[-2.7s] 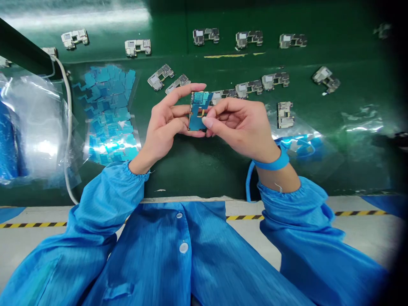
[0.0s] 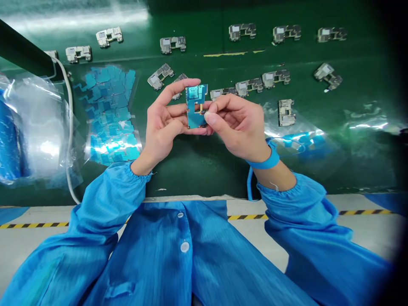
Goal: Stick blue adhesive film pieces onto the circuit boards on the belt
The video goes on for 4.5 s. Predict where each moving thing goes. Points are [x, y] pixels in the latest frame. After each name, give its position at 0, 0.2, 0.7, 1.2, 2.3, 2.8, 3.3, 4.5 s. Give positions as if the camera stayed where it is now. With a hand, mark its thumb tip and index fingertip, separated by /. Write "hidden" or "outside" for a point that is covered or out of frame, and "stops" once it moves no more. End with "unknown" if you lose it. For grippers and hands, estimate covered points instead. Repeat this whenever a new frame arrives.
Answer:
silver circuit board: [196, 107] [196, 105] [195, 105] [196, 104] [195, 105] [196, 104] [196, 104] [199, 96]
blue film piece: [196, 106] [196, 105] [195, 105] [198, 103] [197, 104] [198, 103] [197, 103] [198, 96]
left hand: [191, 120]/[194, 81] [191, 119]/[193, 79] [192, 119]/[192, 78] [193, 120]/[194, 79] [191, 124]/[194, 78] [190, 123]/[193, 77] [190, 125]/[193, 76] [193, 122]/[186, 72]
right hand: [205, 115]/[209, 120] [204, 115]/[208, 119] [207, 115]/[210, 119] [206, 112]/[210, 119] [207, 114]/[208, 118] [206, 113]/[209, 117] [205, 112]/[209, 118] [222, 96]/[217, 109]

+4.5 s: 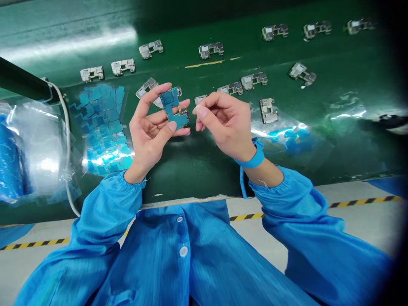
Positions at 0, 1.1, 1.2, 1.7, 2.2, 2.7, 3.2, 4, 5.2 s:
silver circuit board: [175, 109] [178, 115] [178, 116] [175, 120] [208, 34] [167, 48] [224, 29] stops
blue film piece: [174, 109] [177, 115] [177, 116] [175, 120] [207, 34] [167, 48] [224, 29] stops
silver circuit board: [151, 49] [151, 49] [151, 49] [151, 49] [151, 49] [151, 49] outside [159, 143] [169, 106]
clear backing strip with blue films: hidden hidden hidden hidden hidden hidden [125, 156] [175, 157] [176, 159]
left hand: [175, 130]/[165, 87] [178, 114]/[181, 95] [180, 114]/[180, 96] [181, 113]/[177, 106] [164, 104]/[162, 92] [142, 93]/[135, 79] [7, 145]/[25, 129] [163, 131]/[164, 125] [181, 110]/[172, 94]
right hand: [195, 107]/[197, 116] [183, 124]/[190, 129] [183, 125]/[189, 130] [179, 128]/[189, 134] [207, 35]/[214, 50] [148, 65]/[155, 55] [146, 177]/[135, 157] [178, 191]/[167, 191] [201, 99]/[204, 94]

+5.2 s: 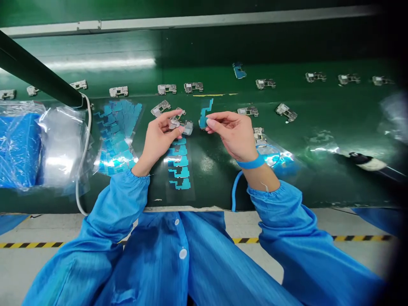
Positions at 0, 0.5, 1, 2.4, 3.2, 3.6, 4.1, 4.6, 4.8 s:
silver circuit board: [181, 125] [184, 122] [188, 131] [195, 129] stops
blue film piece: [205, 115] [207, 115] [212, 113] [194, 133] stops
left hand: [188, 128]/[183, 115] [180, 121]/[181, 112] [196, 131]/[186, 120] [188, 120]/[197, 118] [190, 121]/[198, 117] [191, 124]/[197, 119] stops
right hand: [206, 123]/[208, 118] [205, 125]/[210, 124] [208, 127]/[212, 125] [194, 142]/[201, 141] stops

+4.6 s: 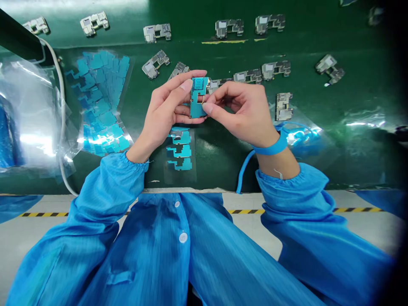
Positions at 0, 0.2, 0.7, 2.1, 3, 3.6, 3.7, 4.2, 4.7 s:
silver circuit board: [199, 98] [199, 98] [200, 98] [200, 98] [207, 79] [200, 75] [227, 6] [250, 4] [302, 0]
blue film piece: [198, 98] [199, 98] [199, 98] [200, 98] [207, 79] [199, 74] [226, 5] [249, 4] [301, 0]
silver circuit board: [157, 32] [157, 32] [157, 32] [157, 32] [157, 32] [157, 32] [157, 32] outside hidden
left hand: [197, 83]/[206, 76] [198, 81]/[206, 77] [194, 84]/[204, 77] [207, 111]/[204, 74] [206, 111]/[195, 61] [200, 81]/[192, 72] [189, 77]/[184, 62] [164, 78]/[171, 67] [161, 64]/[180, 37]
right hand: [198, 108]/[209, 112] [198, 108]/[209, 112] [197, 109]/[210, 111] [197, 110]/[211, 112] [226, 81]/[215, 111] [205, 77]/[211, 92] [225, 22]/[232, 46] [196, 11]/outside [172, 102]/[185, 91]

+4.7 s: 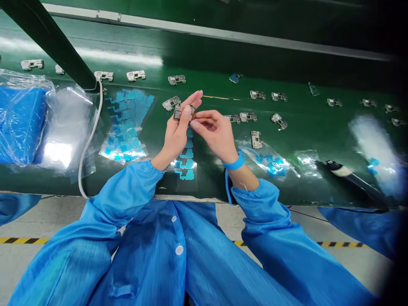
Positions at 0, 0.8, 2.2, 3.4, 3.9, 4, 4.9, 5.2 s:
clear backing strip with blue films: [185, 156] [185, 168] [189, 160] stops
silver circuit board: [184, 111] [198, 127] [206, 125] [210, 130] stops
blue film piece: hidden hidden [217, 119] [206, 128] stops
left hand: [189, 105]/[200, 94] [201, 132]/[205, 125] [206, 116]/[206, 110] [207, 120]/[212, 116] [209, 120]/[212, 116] stops
right hand: [191, 126]/[196, 121] [193, 178]/[193, 185] [219, 126]/[220, 130] [209, 135]/[212, 138] stops

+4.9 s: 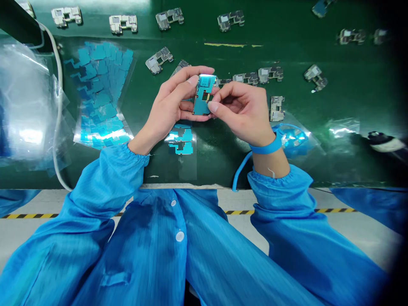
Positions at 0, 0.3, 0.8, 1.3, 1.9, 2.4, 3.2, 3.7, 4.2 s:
silver circuit board: [204, 94] [204, 94] [204, 94] [201, 92] [207, 74] hidden hidden outside hidden
blue film piece: [204, 94] [204, 94] [204, 94] [201, 92] [205, 74] hidden hidden outside hidden
silver circuit board: [170, 19] [170, 19] [170, 19] [170, 19] [170, 19] [170, 19] [170, 19] [170, 19] [222, 20]
left hand: [206, 76]/[212, 75] [206, 74]/[213, 74] [207, 82]/[212, 74] [216, 92]/[210, 74] [221, 57]/[209, 51] unknown
right hand: [208, 104]/[215, 109] [208, 104]/[214, 110] [206, 108]/[212, 110] [205, 105]/[211, 111] [212, 86]/[216, 96] unknown

